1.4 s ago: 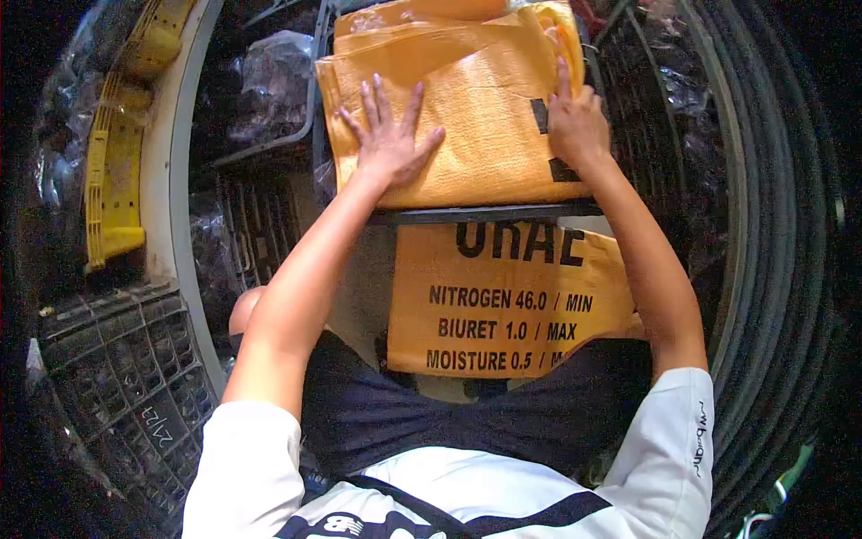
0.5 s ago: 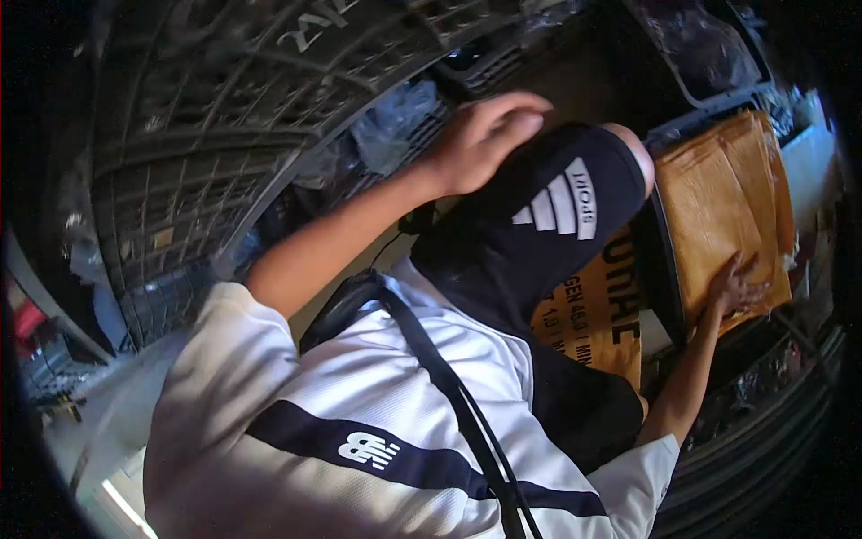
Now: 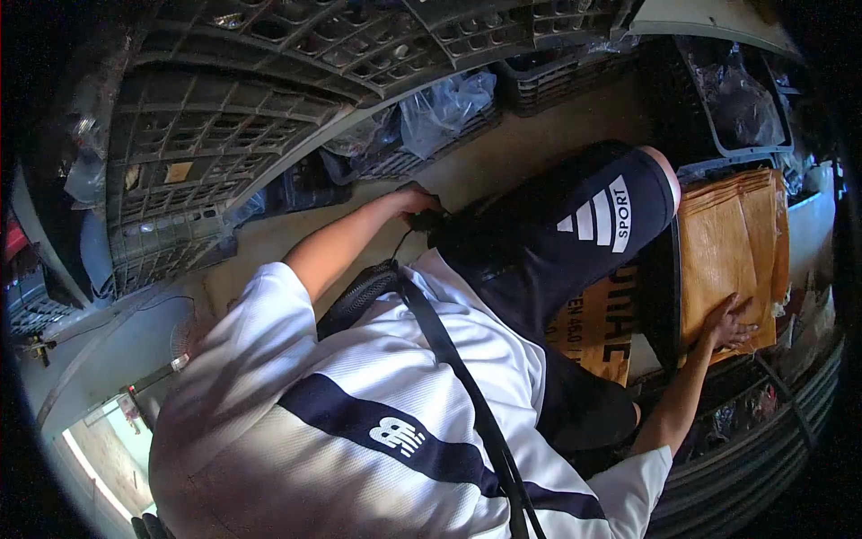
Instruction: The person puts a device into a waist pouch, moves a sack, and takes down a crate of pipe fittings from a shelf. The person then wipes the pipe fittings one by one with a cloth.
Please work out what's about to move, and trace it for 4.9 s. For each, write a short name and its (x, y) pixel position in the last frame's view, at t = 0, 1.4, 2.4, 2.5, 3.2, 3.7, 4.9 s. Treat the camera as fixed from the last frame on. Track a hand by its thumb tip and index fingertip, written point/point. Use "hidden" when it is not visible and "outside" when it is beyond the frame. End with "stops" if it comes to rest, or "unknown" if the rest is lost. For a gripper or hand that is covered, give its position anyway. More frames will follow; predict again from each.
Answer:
small black electronic device: (426, 220) (304, 338) (353, 333) (357, 336) (591, 443) (574, 431) (579, 405)
left hand: (446, 209)/(435, 205) (297, 338)/(309, 312) (344, 349)/(332, 329) (357, 354)/(334, 332) (568, 463)/(577, 433) (563, 448)/(579, 417) (569, 369)/(554, 354)

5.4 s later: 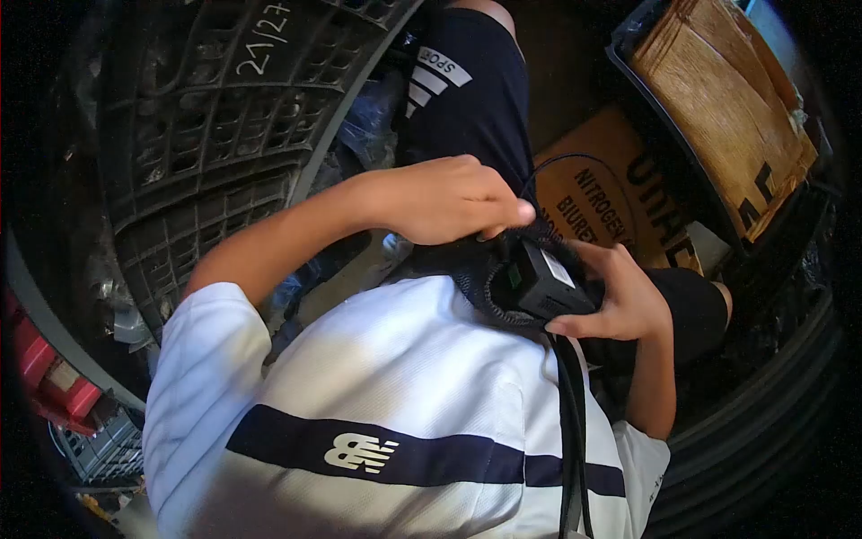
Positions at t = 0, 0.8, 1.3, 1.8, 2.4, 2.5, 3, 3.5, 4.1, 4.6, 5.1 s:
small black electronic device: (541, 282) (553, 304) (562, 318) (548, 322) (527, 285) (522, 280) (514, 278) (525, 266) (515, 257) (510, 259) hidden
left hand: (507, 228)/(484, 232) (461, 208)/(476, 209) (481, 238)/(508, 219) (508, 220)/(527, 226) (504, 215)/(503, 193) (501, 222)/(486, 191) (478, 247)/(469, 236) (471, 232)/(463, 221) (471, 218)/(461, 215) (485, 212)/(471, 208) (486, 217)/(478, 215)
right hand: (556, 331)/(558, 248) (564, 350)/(543, 254) (572, 348)/(548, 248) (564, 359)/(545, 243) (534, 305)/(535, 236) (526, 298)/(536, 235) (517, 291)/(551, 274) (526, 301)/(554, 253) (529, 259)/(544, 246) (528, 229)/(542, 204) (503, 242)/(505, 220)

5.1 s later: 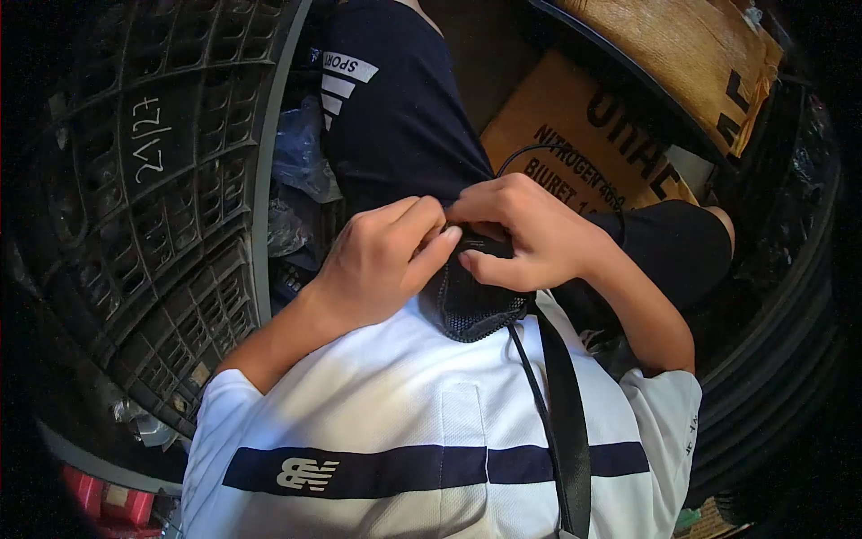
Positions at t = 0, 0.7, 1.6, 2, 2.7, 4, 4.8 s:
yellow sack printed URAE: (575, 146) (575, 146) (575, 146) (575, 146) (575, 146) (575, 146) (598, 190)
left hand: (437, 235)/(428, 236) (403, 261)/(383, 254) (382, 286)/(364, 276) (480, 234)/(498, 213) (361, 327)/(380, 253) (367, 354)/(381, 337) (558, 122)/(552, 110)
right hand: (463, 262)/(460, 232) (456, 236)/(485, 238) (517, 277)/(547, 285) (495, 292)/(525, 283) outside/(587, 527) (797, 286)/(793, 280) (619, 296)/(618, 295)

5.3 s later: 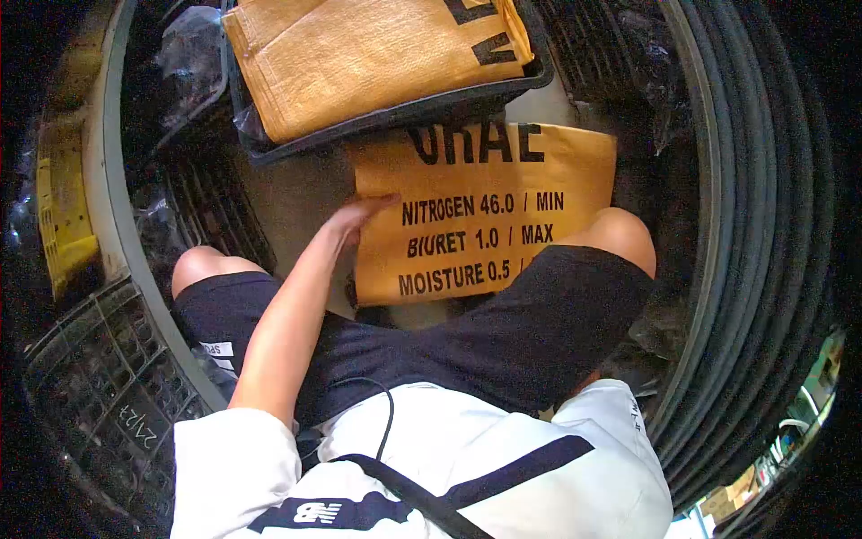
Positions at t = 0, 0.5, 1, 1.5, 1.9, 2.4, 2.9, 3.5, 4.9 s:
yellow sack printed URAE: (482, 216) (521, 213) (507, 215) (459, 195) (301, 167) (311, 72) (325, 47) (320, 41) (335, 45)
left hand: (397, 202)/(403, 200) (453, 276)/(454, 275) (426, 288)/(424, 271) (327, 250)/(330, 223) (120, 221)/(112, 193) (166, 104)/(153, 96) (320, 91)/(296, 46) (313, 86)/(294, 47) (414, 239)/(436, 177)
right hand: (583, 278)/(584, 274) (575, 292)/(578, 288) (563, 285)/(566, 278) (561, 260)/(558, 236) (668, 212)/(665, 181) (523, 73)/(513, 91) (393, 50)/(381, 4) (376, 68)/(370, 22) (484, 84)/(488, 115)

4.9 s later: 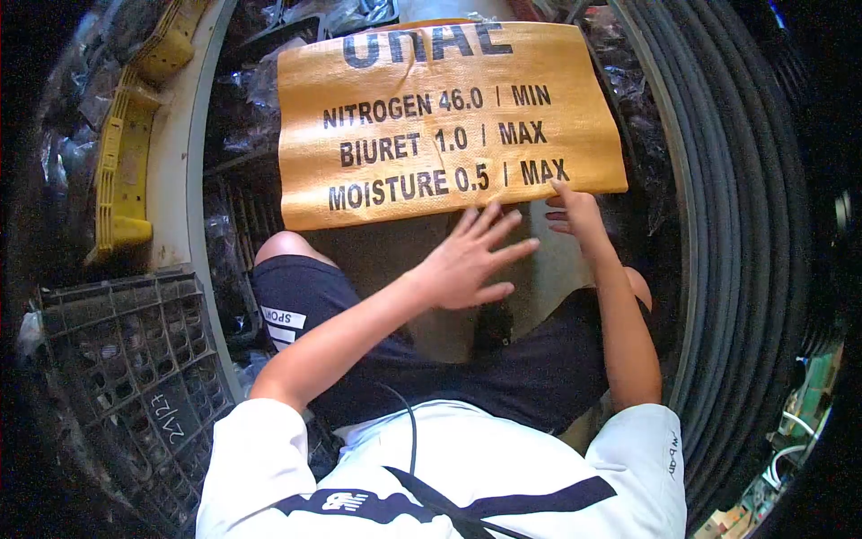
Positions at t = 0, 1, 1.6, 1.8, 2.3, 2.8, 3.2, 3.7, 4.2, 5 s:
orange cloth: hidden (456, 248) (785, 382) (780, 429) (772, 405) (787, 386) hidden hidden hidden hidden
grey PVC tee fitting: hidden hidden (775, 398) (775, 398) (775, 398) (789, 396) (802, 393) hidden hidden hidden
left hand: (509, 281)/(534, 240) (443, 183)/(442, 140) (437, 185)/(438, 147) (438, 187)/(435, 152) (442, 187)/(437, 150) (428, 230)/(417, 184) (380, 348)/(355, 305) (330, 523)/(299, 466) unknown
right hand: (555, 180)/(549, 200) (446, 256)/(446, 230) (792, 398)/(799, 389) (791, 435)/(792, 436) (772, 412)/(776, 411) (781, 374)/(792, 359) unknown

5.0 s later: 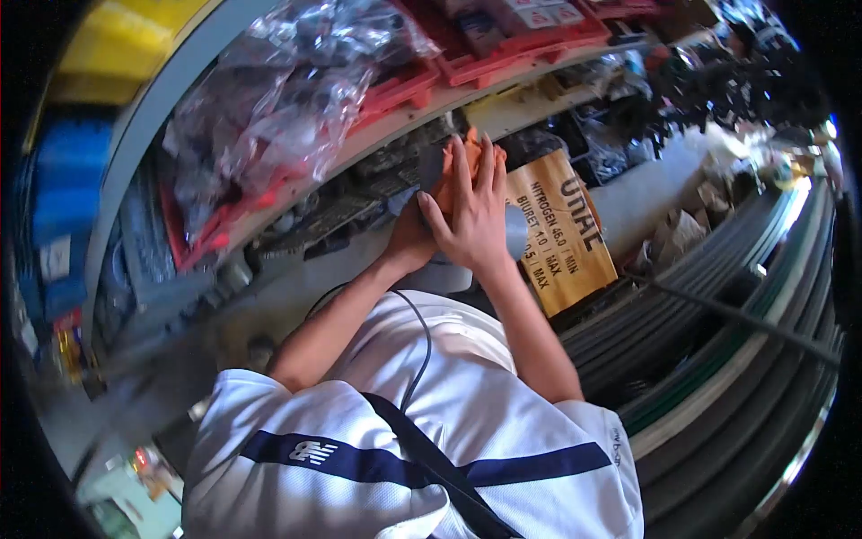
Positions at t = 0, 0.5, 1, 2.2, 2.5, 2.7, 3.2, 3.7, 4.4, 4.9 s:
orange cloth: (465, 168) (366, 264) (306, 330) (303, 378) (345, 375) (378, 370) (382, 362) (376, 341) (363, 331) (317, 336)
grey PVC tee fitting: (465, 222) (339, 315) (325, 346) (336, 386) (369, 377) (393, 375) (469, 458) (485, 450) hidden hidden
left hand: (466, 226)/(451, 177) (339, 351)/(315, 294) (304, 370)/(309, 355) (332, 409)/(333, 387) (356, 392)/(366, 378) (381, 381)/(393, 384) (460, 467)/(464, 460) (473, 472)/(484, 482) (476, 450)/(488, 458) (475, 454)/(485, 466)
right hand: (435, 192)/(464, 139) (337, 229)/(364, 276) (304, 319)/(299, 333) (300, 378)/(312, 382) (334, 376)/(349, 374) (370, 375)/(380, 365) (375, 366)/(383, 362) (369, 347)/(375, 339) (358, 335)/(361, 329) (314, 340)/(313, 334)

